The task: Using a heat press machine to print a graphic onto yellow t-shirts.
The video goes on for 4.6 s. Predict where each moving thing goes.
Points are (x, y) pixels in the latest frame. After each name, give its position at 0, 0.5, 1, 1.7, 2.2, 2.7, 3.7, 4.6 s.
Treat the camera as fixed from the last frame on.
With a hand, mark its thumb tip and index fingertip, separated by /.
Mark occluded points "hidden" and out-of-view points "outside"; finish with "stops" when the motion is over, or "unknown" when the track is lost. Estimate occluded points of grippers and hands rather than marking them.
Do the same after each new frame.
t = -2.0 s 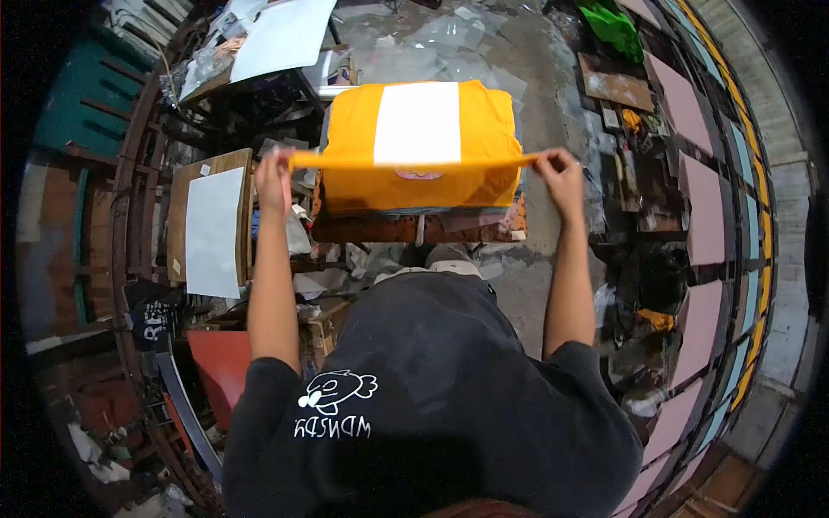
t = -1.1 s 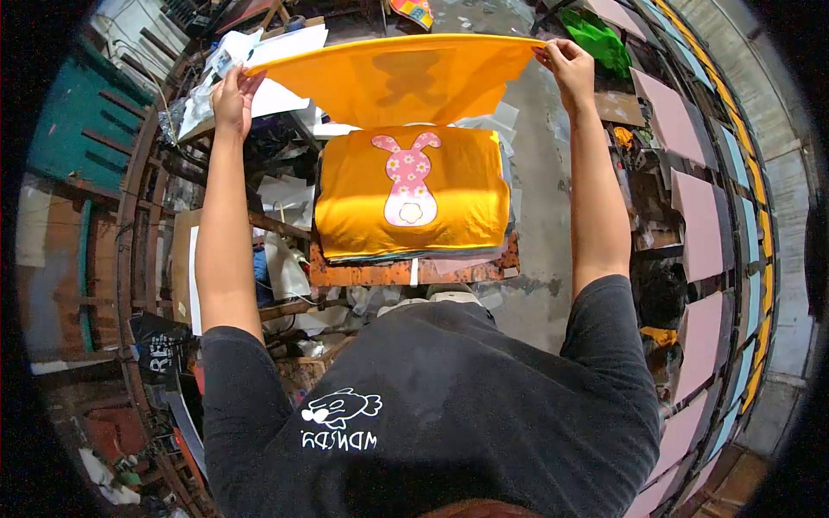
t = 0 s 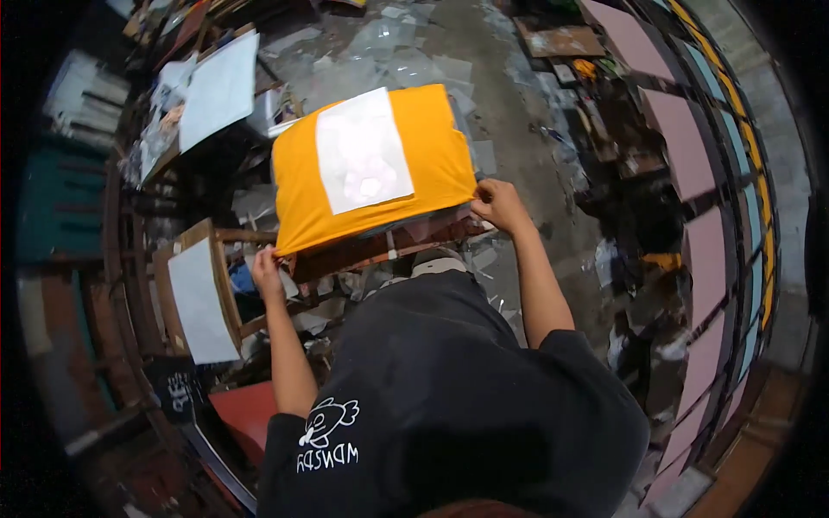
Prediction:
yellow t-shirt with bunny print: (372, 166) (362, 169) (362, 176) (354, 176) stops
left hand: (269, 245)/(276, 247) (291, 246)/(293, 256) (290, 257)/(290, 267) (362, 247)/(349, 225) (384, 333)/(376, 332) (433, 426)/(434, 428) (411, 461)/(414, 457) (445, 447)/(445, 447)
right hand: (479, 201)/(484, 194) (486, 197)/(489, 190) (496, 197)/(499, 191) (427, 220)/(428, 206) (409, 256)/(411, 247) (437, 277)/(435, 269) (445, 285)/(448, 280) (382, 343)/(384, 339)

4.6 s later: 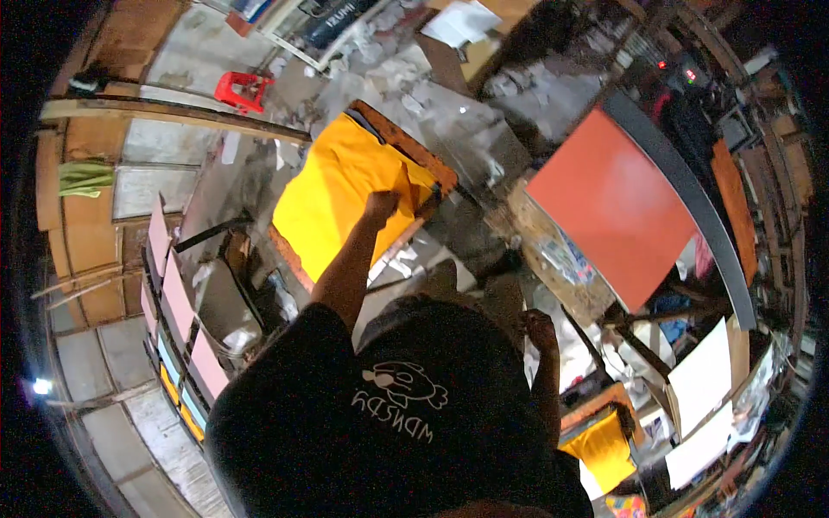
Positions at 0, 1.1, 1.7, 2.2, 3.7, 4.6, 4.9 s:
yellow t-shirt with bunny print: (347, 194) (243, 245) (399, 401) (506, 379) (625, 218) (618, 217) (618, 217)
left hand: (393, 207)/(392, 205) (155, 225)/(161, 213) (250, 223)/(262, 210) (365, 60)/(408, 58) (493, 157)/(490, 158) outside outside
right hand: (524, 317)/(522, 315) (338, 240)/(357, 237) (549, 458)/(556, 454) (674, 458)/(679, 451) (626, 321)/(631, 320) (576, 370)/(568, 367) (669, 368)/(689, 379)

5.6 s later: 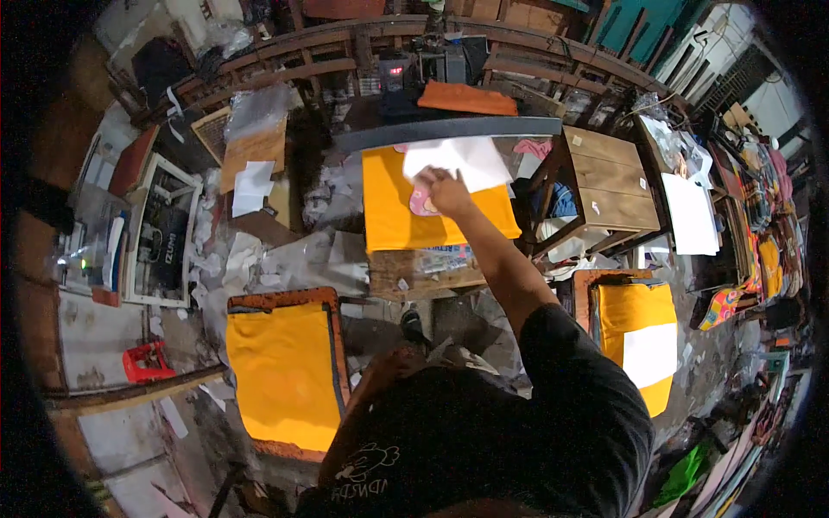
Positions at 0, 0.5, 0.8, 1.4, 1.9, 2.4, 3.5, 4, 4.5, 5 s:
white paper sheet: (459, 163) (415, 183) (430, 177) (430, 182) (427, 181) (426, 183) (420, 200) (420, 200) hidden hidden
black heat press lid with handle: (448, 122) (448, 122) (448, 122) (448, 122) (448, 122) (448, 122) (456, 119) (442, 153) (431, 179) (443, 170)
left hand: (393, 344)/(409, 348) (405, 268)/(401, 260) (421, 238)/(414, 213) (393, 223)/(393, 220) (395, 222)/(395, 219) (395, 224)/(396, 217) outside unknown
right hand: (435, 191)/(424, 178) (451, 218)/(438, 198) (451, 217)/(441, 196) (458, 216)/(447, 198) (465, 212)/(462, 194) (464, 220)/(462, 209) (498, 327)/(495, 319) (520, 364)/(518, 363) (516, 374)/(514, 377) (619, 392)/(606, 393)

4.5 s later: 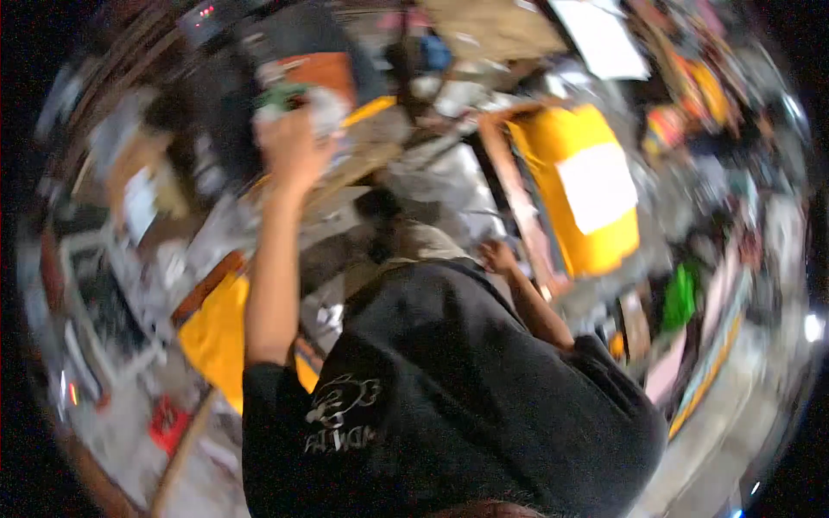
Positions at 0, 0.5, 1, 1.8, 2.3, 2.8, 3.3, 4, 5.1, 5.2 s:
white paper sheet: (597, 186) (597, 186) (616, 182) (648, 155) (650, 155) outside (474, 13) stops
black heat press lid with handle: (278, 91) (289, 75) (289, 75) (289, 75) (289, 75) (289, 75) (289, 75) (285, 86) (250, 67) (251, 55)
folded orange cloth: (320, 74) (320, 74) (320, 74) (320, 74) (320, 74) (320, 74) (320, 74) (320, 74) (281, 29) (284, 17)
left hand: (327, 142)/(304, 116) (382, 141)/(359, 116) (524, 223)/(544, 202) (529, 216)/(544, 203) (611, 120)/(601, 125) outside (439, 47)/(430, 71) (330, 141)/(308, 131) unknown
right hand: (473, 245)/(473, 248) (590, 237)/(577, 241) (607, 209)/(599, 205) (693, 164)/(690, 166) (614, 144)/(606, 140) (607, 166)/(632, 181) (592, 169)/(620, 182) (605, 163)/(622, 170) (241, 49)/(242, 41) (235, 30)/(243, 27)

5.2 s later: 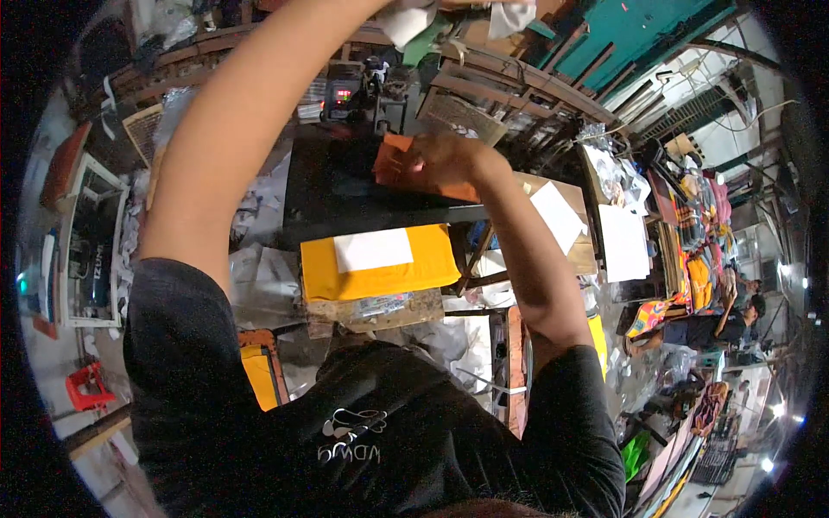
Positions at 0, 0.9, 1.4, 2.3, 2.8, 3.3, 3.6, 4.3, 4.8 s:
black heat press lid with handle: (369, 179) (388, 161) stops
folded orange cloth: (417, 168) (409, 329) (370, 213) (405, 177) (395, 191) (378, 242) (399, 261) (330, 316) (492, 87)
left hand: (520, 2)/outside (294, 373)/(299, 372) (293, 376)/(287, 372) (256, 356)/(242, 359) (261, 358)/(246, 362) (256, 354)/(241, 359) (253, 352)/(238, 357) (250, 347)/(233, 350) (305, 352)/(313, 361)
right hand: (403, 183)/(402, 176) (446, 311)/(426, 309) (359, 235)/(378, 204) (365, 210)/(379, 190) (354, 213)/(363, 187) (343, 276)/(360, 229) (369, 305)/(380, 254) (347, 332)/(345, 324) (532, 122)/(491, 109)

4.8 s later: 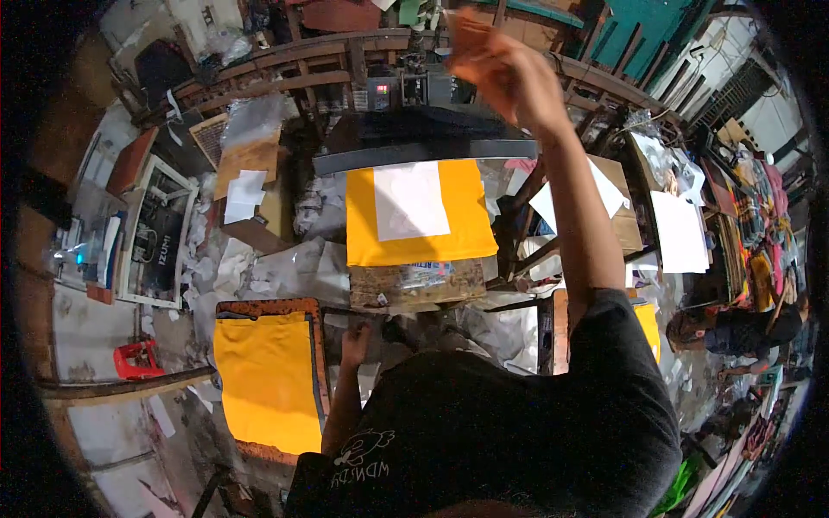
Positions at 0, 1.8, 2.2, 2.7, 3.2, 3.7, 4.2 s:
yellow t-shirt with bunny print: (417, 212) (533, 320) (629, 388) (708, 368) (691, 371) (631, 377) (625, 378)
white paper sheet: (411, 201) hidden hidden hidden hidden (639, 378) (635, 377)
folded orange cloth: (474, 45) (439, 125) stops
left hand: (351, 323)/(357, 333) (414, 153)/(419, 145) (675, 235)/(678, 233) (735, 250)/(736, 252) (703, 271)/(704, 274) (602, 289)/(603, 291) (590, 291)/(592, 292)
right hand: (505, 61)/(475, 61) (641, 434)/(646, 424) (666, 484)/(671, 475) (721, 465)/(723, 456) (685, 464)/(686, 456) (599, 462)/(597, 458) (583, 467)/(581, 464)

